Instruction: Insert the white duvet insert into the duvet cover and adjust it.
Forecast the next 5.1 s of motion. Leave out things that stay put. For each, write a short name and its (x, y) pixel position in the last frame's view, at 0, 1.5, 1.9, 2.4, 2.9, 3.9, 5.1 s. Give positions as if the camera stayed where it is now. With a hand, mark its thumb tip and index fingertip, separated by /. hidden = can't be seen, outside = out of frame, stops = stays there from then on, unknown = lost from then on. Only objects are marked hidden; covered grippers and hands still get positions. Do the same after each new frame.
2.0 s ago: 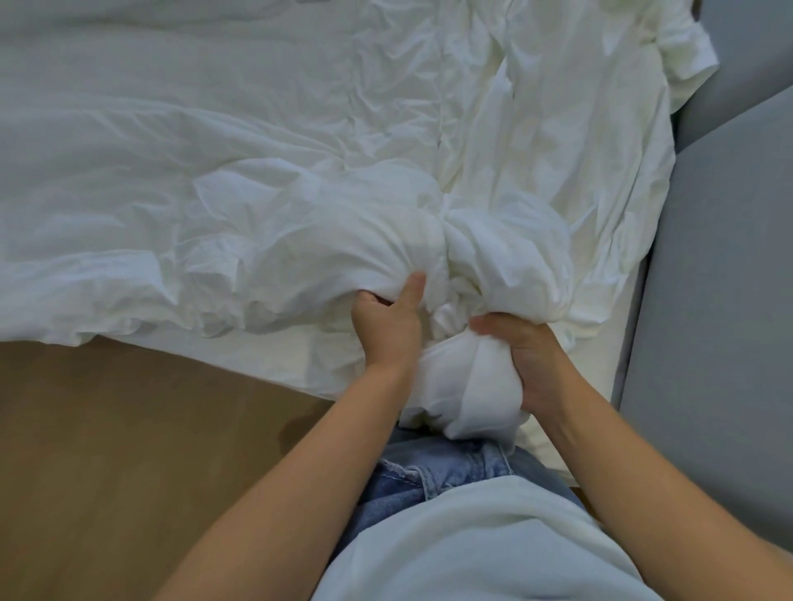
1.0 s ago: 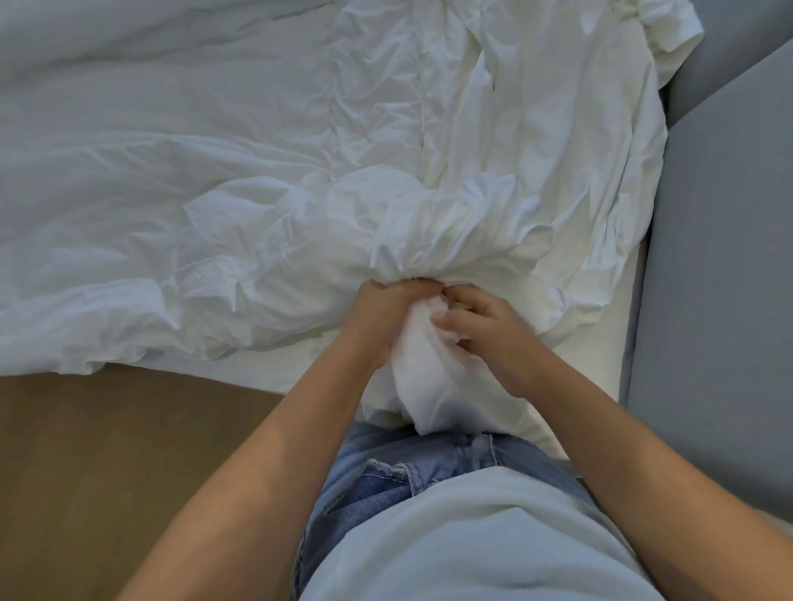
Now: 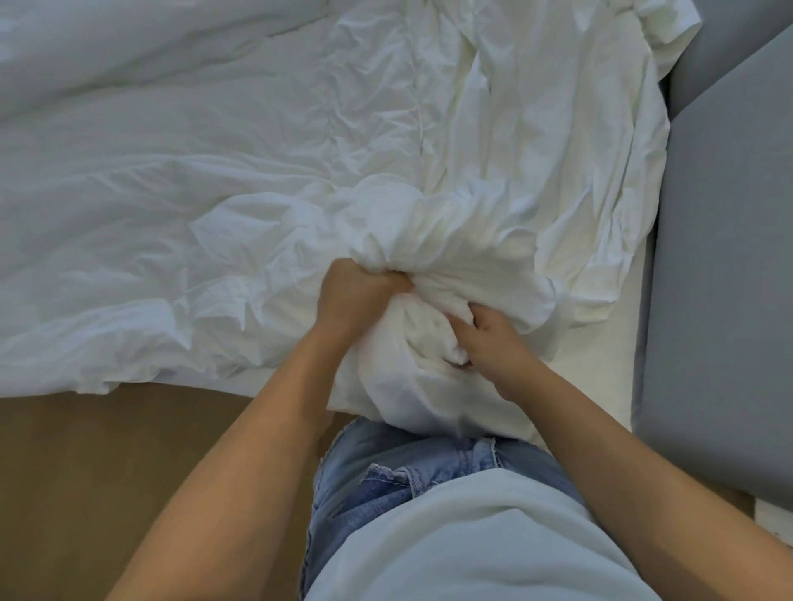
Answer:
white duvet cover: (477, 217) (552, 237) outside (630, 287) (639, 289) (611, 279) (534, 293)
white quilted duvet insert: (155, 149) (200, 184) (487, 134) (406, 155) (388, 179) (311, 200) (240, 230)
left hand: (412, 280)/(400, 270) (437, 223)/(393, 231) (751, 232)/(682, 220) (477, 257)/(430, 268) (466, 288)/(473, 301) (421, 310)/(385, 309) (413, 311)/(382, 296)
right hand: (440, 308)/(436, 317) (546, 277)/(522, 273) outside (695, 320)/(671, 307) (749, 316)/(680, 306) (669, 255)/(641, 255) (489, 325)/(479, 335)

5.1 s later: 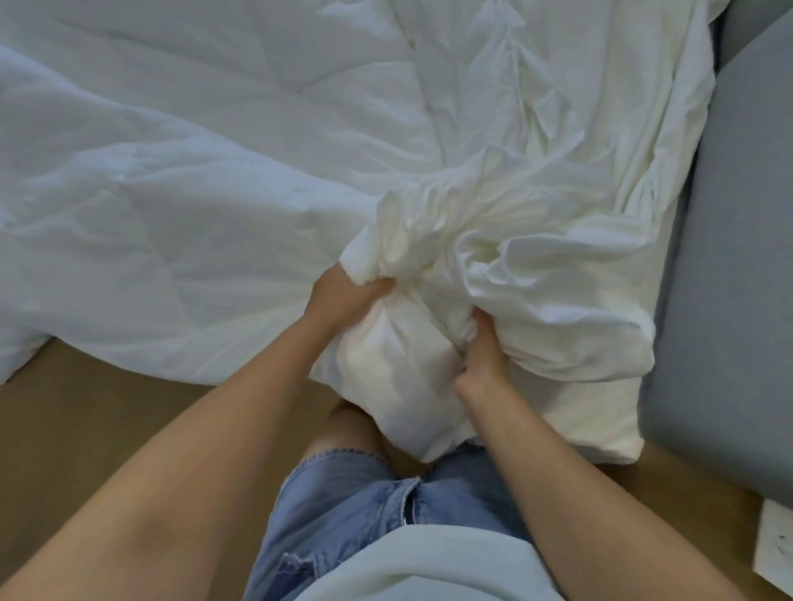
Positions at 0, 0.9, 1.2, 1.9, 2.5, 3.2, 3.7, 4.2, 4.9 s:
white duvet cover: (520, 260) (419, 360) (541, 241) stops
white quilted duvet insert: (211, 186) (155, 147) stops
left hand: (394, 279)/(368, 263) (213, 436)/(212, 426) (106, 559)/(113, 552) outside outside outside outside outside outside
right hand: (477, 296)/(471, 308) (281, 406)/(296, 361) (158, 503)/(171, 476) outside outside outside outside outside outside

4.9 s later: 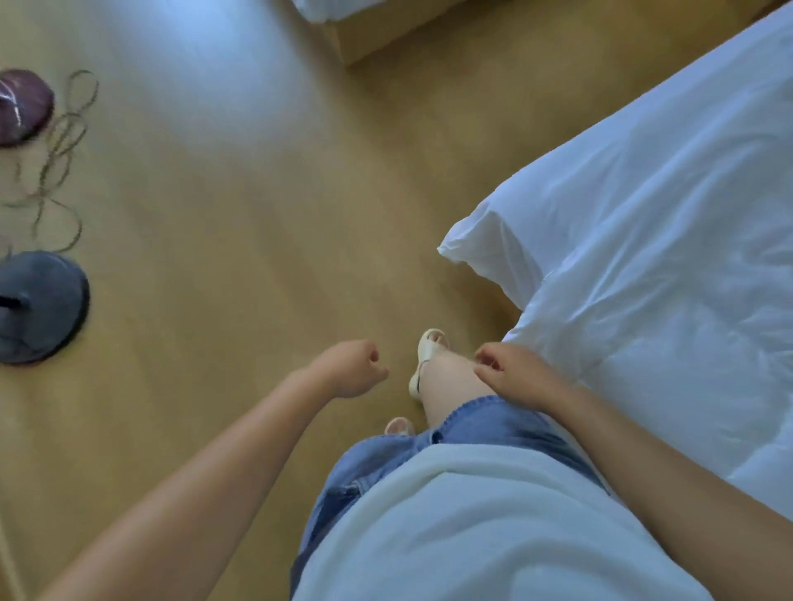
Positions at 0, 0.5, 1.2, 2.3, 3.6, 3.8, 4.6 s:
left hand: (388, 363)/(374, 357) (398, 112)/(391, 118) outside outside outside outside outside
right hand: (476, 366)/(476, 367) (478, 91)/(474, 105) outside outside outside outside outside

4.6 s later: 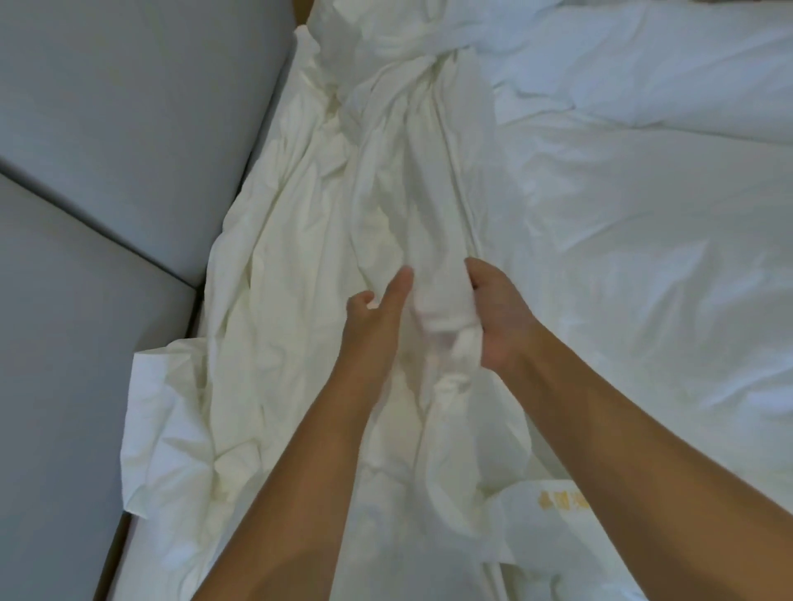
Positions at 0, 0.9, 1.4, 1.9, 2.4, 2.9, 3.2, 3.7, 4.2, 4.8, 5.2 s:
white duvet cover: (359, 285) (392, 271) (405, 271) (408, 272) (417, 279) (433, 274) (428, 278) (442, 270) (425, 249) (442, 275) (434, 292)
left hand: (411, 266)/(397, 287) (560, 324)/(556, 353) (579, 330)/(580, 357) (600, 396)/(619, 420) (640, 404)/(675, 449) (756, 451)/(682, 429) (677, 391)/(675, 426) outside outside (711, 468)/(736, 522) outside
right hand: (432, 271)/(421, 277) (572, 379)/(533, 388) (626, 378)/(580, 373) (664, 459)/(616, 430) (770, 432)/(672, 439) outside outside/(704, 461) outside outside/(681, 542) outside/(713, 488) (724, 544)/(761, 571)

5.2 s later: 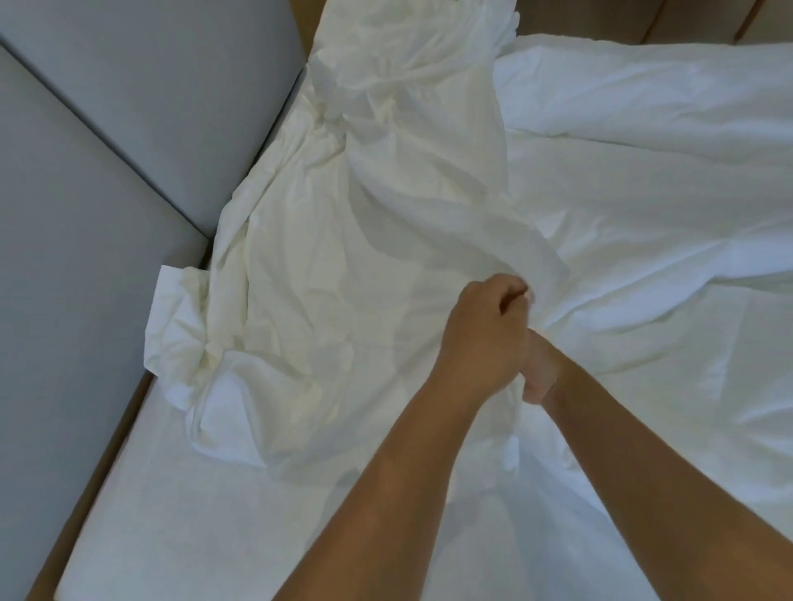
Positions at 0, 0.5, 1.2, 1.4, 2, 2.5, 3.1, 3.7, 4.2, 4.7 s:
white duvet cover: (378, 248) (371, 263) (346, 266) (345, 272) (294, 252) (284, 250) (250, 238) (253, 252) (238, 255) (224, 263)
left hand: (511, 294)/(529, 296) (384, 308)/(387, 340) (390, 295)/(389, 334) (403, 328)/(406, 361) (254, 252)/(266, 274) (312, 277)/(317, 312) (275, 246)/(266, 281) (272, 293)/(276, 309) (305, 302)/(292, 330) (230, 330)/(217, 345)
right hand: (465, 338)/(457, 329) (453, 284)/(420, 297) (413, 298)/(379, 307) (433, 293)/(404, 301) (367, 279)/(349, 269) (353, 301)/(321, 303) (296, 286)/(288, 276) (272, 316)/(264, 314) (264, 315)/(272, 317) (263, 314)/(255, 326)

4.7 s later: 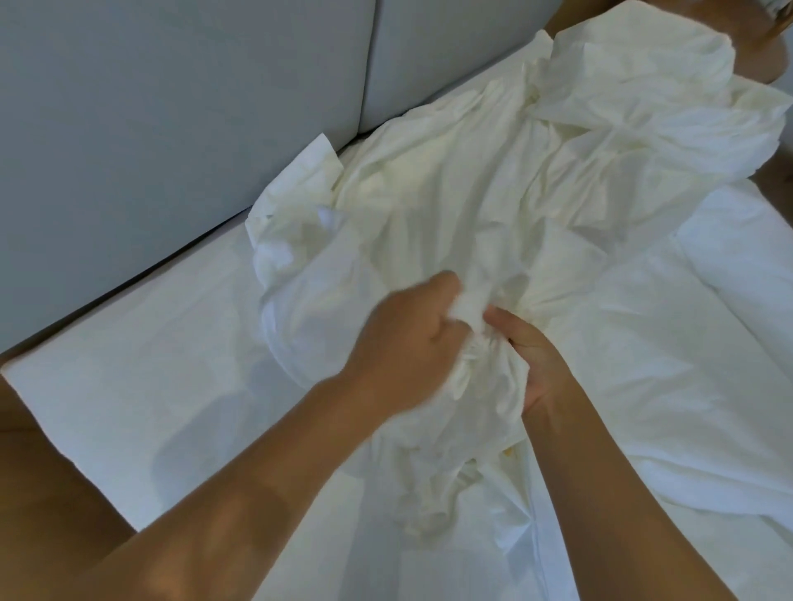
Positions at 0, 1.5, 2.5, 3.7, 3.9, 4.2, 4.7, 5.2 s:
white duvet cover: (496, 242) (506, 259) (477, 266) (443, 332) (439, 335) (417, 370) (433, 359) (413, 375)
left hand: (456, 314)/(443, 325) (490, 314)/(460, 349) (365, 289)/(315, 250) (333, 340)/(259, 323) (320, 363)/(310, 367) (211, 545)/(209, 566) (314, 376)/(287, 351) (196, 489)/(177, 476)
right hand: (475, 309)/(457, 313) (510, 323)/(457, 314) (493, 350)/(500, 348) (459, 370)/(475, 387) (456, 374)/(470, 393) (457, 380)/(470, 397) (460, 385)/(474, 405) (455, 386)/(463, 409)

